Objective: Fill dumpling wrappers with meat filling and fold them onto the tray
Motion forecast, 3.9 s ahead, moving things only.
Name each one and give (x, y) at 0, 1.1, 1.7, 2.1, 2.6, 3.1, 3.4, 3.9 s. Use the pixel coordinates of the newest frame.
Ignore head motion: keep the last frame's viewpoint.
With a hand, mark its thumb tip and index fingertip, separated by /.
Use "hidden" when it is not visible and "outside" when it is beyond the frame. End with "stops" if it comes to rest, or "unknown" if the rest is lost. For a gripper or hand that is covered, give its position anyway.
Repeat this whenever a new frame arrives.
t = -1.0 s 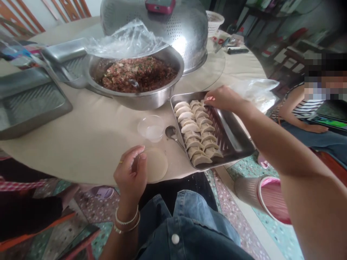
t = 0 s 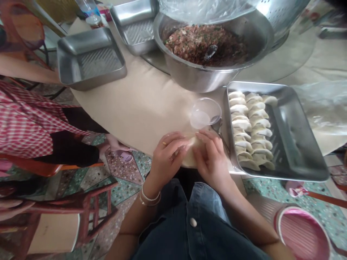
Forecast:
round dumpling wrapper: (190, 147) (178, 144) (195, 158) (192, 156) (193, 156) stops
long metal spoon: (210, 53) (210, 53) (207, 43) (205, 37) (224, 25) (223, 30) (219, 33) (232, 21)
left hand: (185, 147)/(189, 144) (170, 137)/(180, 130) (180, 143)/(198, 139) (179, 142)/(196, 137) (180, 143)/(195, 137) (179, 144)/(193, 137) (179, 145)/(193, 138) (179, 142)/(194, 134)

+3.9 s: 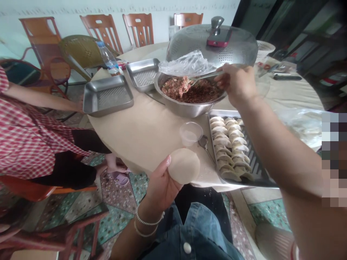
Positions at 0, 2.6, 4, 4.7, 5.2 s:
long metal spoon: (202, 78) hidden (213, 81) (215, 83) (213, 153)
left hand: (172, 155)/(183, 149) (169, 154)/(185, 149) (172, 156)/(185, 150) (168, 154)/(182, 145) (163, 149)/(185, 143)

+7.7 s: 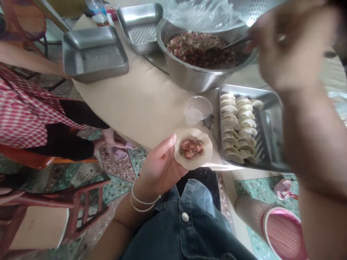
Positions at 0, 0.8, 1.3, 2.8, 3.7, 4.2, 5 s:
round dumpling wrapper: (193, 149) (182, 145) (188, 138) (190, 147) (186, 149) (188, 146) (187, 148)
long metal spoon: (233, 45) (219, 61) stops
left hand: (176, 134)/(201, 130) (167, 132)/(187, 129) (171, 127)/(191, 116) (173, 133)/(196, 128) (165, 132)/(193, 128) (168, 132)/(198, 128) (165, 129)/(197, 126)
right hand: (259, 21)/(246, 34) (192, 127)/(192, 108) (210, 177)/(207, 160) (212, 169)/(197, 135) (194, 183)/(181, 141) (193, 217)/(184, 178) (212, 192)/(210, 182)

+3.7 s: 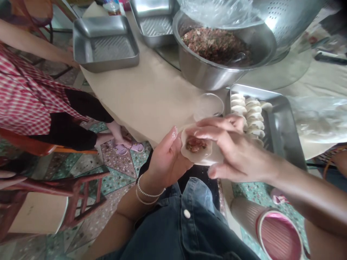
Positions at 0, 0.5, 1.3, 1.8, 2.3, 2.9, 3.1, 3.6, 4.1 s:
round dumpling wrapper: (197, 144) (200, 141) (198, 144) (210, 153) (209, 150) (212, 137) (207, 138) (211, 149) (206, 144)
left hand: (177, 126)/(207, 123) (179, 127)/(212, 124) (177, 123)/(209, 123) (190, 130)/(225, 134) (199, 141)/(225, 138) (190, 136)/(211, 125) (184, 141)/(209, 124) (193, 151)/(214, 135) (204, 150)/(205, 125)
right hand: (210, 177)/(195, 136) (204, 211)/(195, 173) (221, 189)/(220, 179) (219, 174)/(214, 181) (213, 156)/(216, 149) (223, 139)/(228, 136) (216, 142)/(218, 137) (212, 145)/(214, 142) (213, 140)/(214, 138)

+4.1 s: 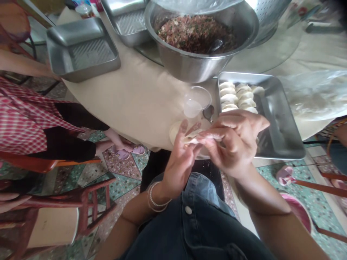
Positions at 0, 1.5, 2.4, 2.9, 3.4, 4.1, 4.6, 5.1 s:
round dumpling wrapper: (194, 141) (194, 142) (199, 143) (194, 146) (188, 143) (195, 150) (193, 153) (200, 161)
left hand: (191, 147)/(191, 121) (204, 150)/(202, 129) (194, 141)/(199, 137) (197, 138)/(200, 122) unknown
right hand: (200, 136)/(202, 134) (197, 147)/(192, 138) (185, 187)/(202, 125) (178, 173)/(191, 134) (177, 187)/(207, 133) (203, 148)/(199, 143) (196, 153)/(198, 140) (204, 165)/(197, 162)

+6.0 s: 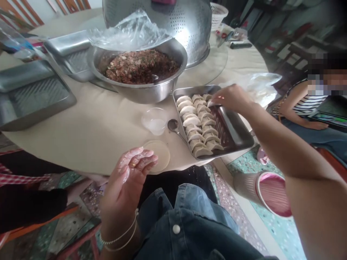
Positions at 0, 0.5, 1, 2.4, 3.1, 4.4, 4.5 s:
round dumpling wrapper: (157, 155) (157, 155) (157, 155) (156, 156) (153, 160) (138, 157) (138, 157)
left hand: (126, 165)/(137, 153) (140, 154)/(137, 144) (149, 155)/(145, 144) (147, 151)/(147, 148) (154, 159)/(146, 147) (135, 157)/(136, 156) (134, 156)/(136, 156)
right hand: (213, 98)/(214, 98) (214, 93)/(218, 104) (209, 99)/(211, 98) (161, 154)/(157, 140) (162, 154)/(159, 151) (160, 160)/(158, 152) (160, 159)/(158, 152)

